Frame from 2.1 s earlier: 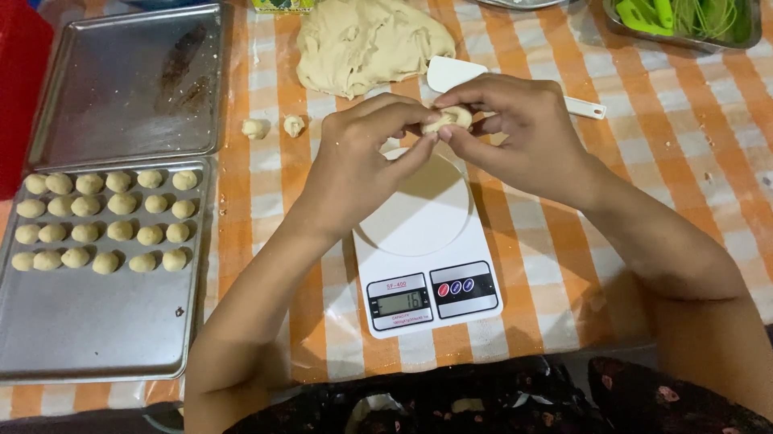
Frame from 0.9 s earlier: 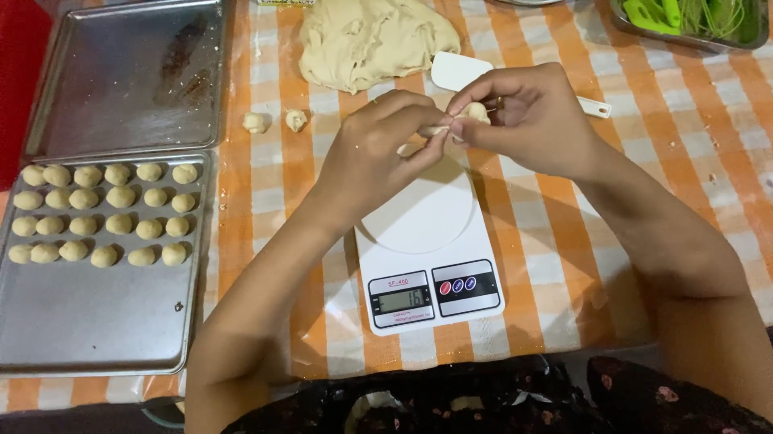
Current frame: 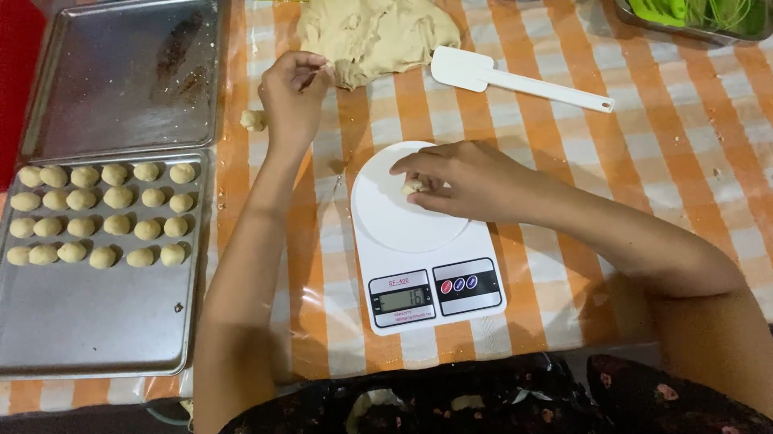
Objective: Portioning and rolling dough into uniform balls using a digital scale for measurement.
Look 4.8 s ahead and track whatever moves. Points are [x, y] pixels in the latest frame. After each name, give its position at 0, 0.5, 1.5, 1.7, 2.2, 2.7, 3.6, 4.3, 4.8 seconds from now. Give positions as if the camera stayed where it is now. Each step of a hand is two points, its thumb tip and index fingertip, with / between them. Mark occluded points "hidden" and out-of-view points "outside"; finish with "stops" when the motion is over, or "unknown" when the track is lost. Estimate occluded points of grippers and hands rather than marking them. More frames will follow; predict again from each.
small dough piece: [414, 187] [413, 188] [313, 90] [337, 108] [337, 108] [337, 108] hidden hidden hidden
white spatula: [519, 82] [519, 82] [519, 82] [519, 82] [492, 67] [391, 37] hidden hidden [468, 27]
left hand: [328, 68]/[326, 64] [360, 90]/[342, 44] [313, 118]/[303, 109] [334, 110]/[328, 98] [357, 115]/[348, 94] [369, 114]/[346, 74] [359, 101]/[344, 84] [362, 102]/[338, 105] [358, 102]/[335, 91]
right hand: [415, 198]/[397, 176] [414, 199]/[400, 180] [354, 109]/[352, 114] [370, 109]/[350, 78] [492, 70]/[493, 53] [374, 41]/[387, 9] [374, 40]/[373, 53] [383, 57]/[401, 49] [395, 64]/[415, 37]

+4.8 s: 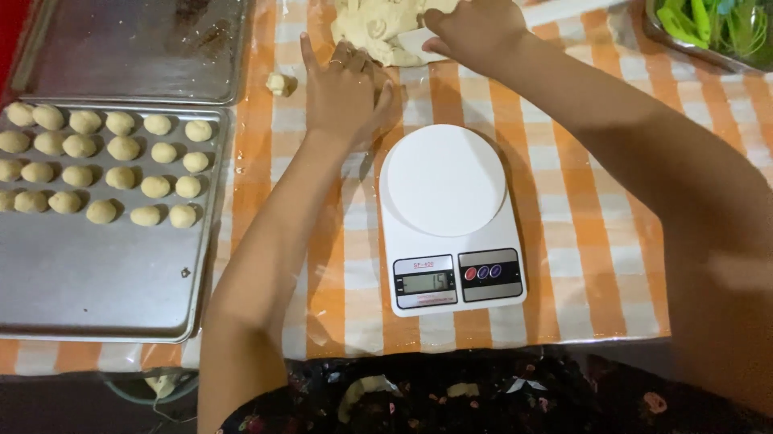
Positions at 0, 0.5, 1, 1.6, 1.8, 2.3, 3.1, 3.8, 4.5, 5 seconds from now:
white spatula: [513, 19] outside hidden hidden hidden outside [566, 43] [542, 84] stops
left hand: [390, 81]/[364, 67] [385, 85]/[362, 76] [386, 78]/[370, 84] [373, 76]/[366, 71] [372, 75]/[368, 73] [379, 79]/[374, 55] [382, 82]/[388, 61] [383, 80]/[380, 71] [395, 79]/[382, 67] [387, 77]/[379, 62]
right hand: [428, 48]/[451, 23] [444, 40]/[454, 13] [424, 24]/[408, 38] [377, 58]/[407, 49] [399, 57]/[414, 43] [412, 57]/[429, 44] [496, 41]/[513, 26] [507, 293]/[491, 282] [579, 291]/[551, 300] [551, 123]/[558, 142]

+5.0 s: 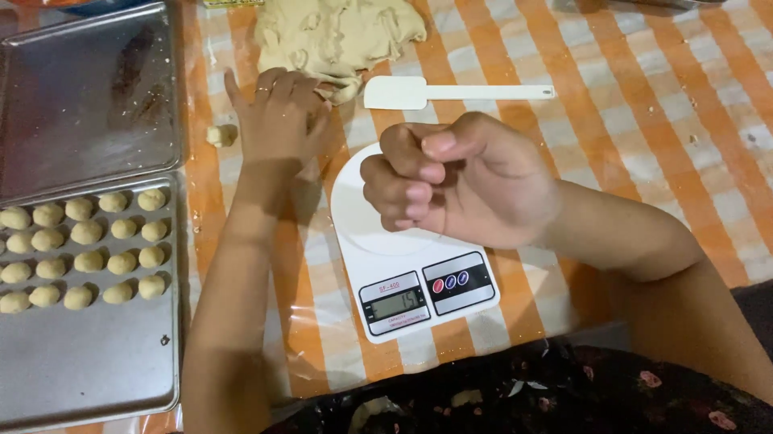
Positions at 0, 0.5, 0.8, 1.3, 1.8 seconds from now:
strip of dough: [342, 89] [346, 78] [339, 77] [339, 74] [323, 71]
left hand: [323, 105]/[314, 91] [364, 125]/[351, 82] [363, 113]/[353, 83] [354, 108]/[341, 80] [312, 79]/[312, 63]
right hand: [432, 159]/[448, 174] [400, 161]/[400, 175] [385, 45]/[386, 57] [395, 66]/[403, 78] [398, 69]/[399, 80]

